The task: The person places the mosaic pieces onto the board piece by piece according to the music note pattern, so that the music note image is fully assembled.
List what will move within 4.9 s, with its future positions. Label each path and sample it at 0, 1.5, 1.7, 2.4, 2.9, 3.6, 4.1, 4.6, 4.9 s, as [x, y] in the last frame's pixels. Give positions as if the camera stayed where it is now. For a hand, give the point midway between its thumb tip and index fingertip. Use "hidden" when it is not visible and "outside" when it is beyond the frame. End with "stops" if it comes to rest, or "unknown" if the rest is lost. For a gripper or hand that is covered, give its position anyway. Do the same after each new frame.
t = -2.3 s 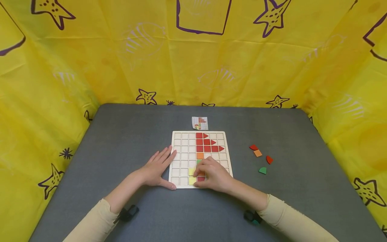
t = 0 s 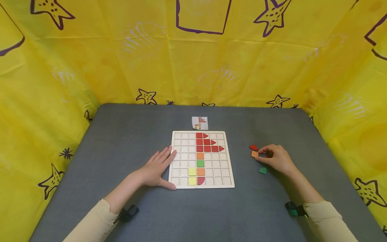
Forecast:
orange square tile: [255, 154] [198, 164] [190, 170] [184, 172] stops
green quarter-circle tile: [263, 171] [263, 171] [263, 171] [263, 171] [263, 171] [263, 170] [263, 169] [261, 169] [252, 164]
right hand: [257, 157] [199, 168] [190, 173] [184, 174] [190, 172] [240, 164] [262, 171] [261, 171] [251, 165]

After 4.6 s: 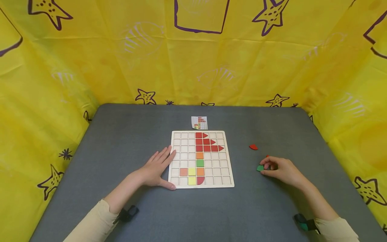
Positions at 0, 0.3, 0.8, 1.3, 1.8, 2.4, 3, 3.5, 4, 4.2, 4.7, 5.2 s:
green quarter-circle tile: [261, 168] [251, 164] [248, 162] [240, 160] [209, 167] [185, 180] stops
right hand: [260, 171] [251, 164] [250, 166] [240, 163] [209, 171] [185, 183] [183, 182] [187, 178] [219, 158] [233, 153] [263, 154] [265, 159]

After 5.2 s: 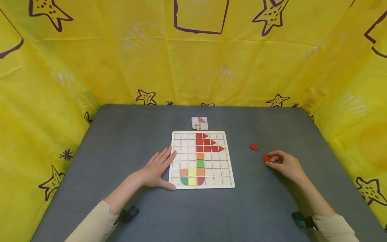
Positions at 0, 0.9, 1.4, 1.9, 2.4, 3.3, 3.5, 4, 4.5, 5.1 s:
red quarter-circle tile: [266, 159] [254, 158] [253, 157] [249, 156] [227, 156] [191, 163] stops
right hand: [266, 160] [257, 161] [253, 159] [248, 159] [225, 159] [188, 167] [188, 167] [201, 157] [239, 150] [253, 152]

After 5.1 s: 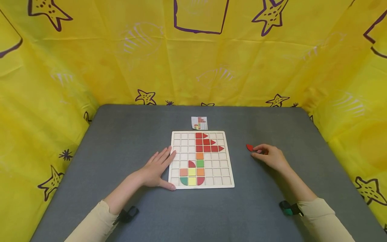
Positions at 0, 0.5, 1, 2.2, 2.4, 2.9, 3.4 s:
red quarter-circle tile: [250, 147] [246, 148] [245, 148] [201, 154] [194, 158] [185, 163] hidden
right hand: [253, 152] [249, 151] [246, 149] [202, 156] [193, 160] [185, 166] unknown

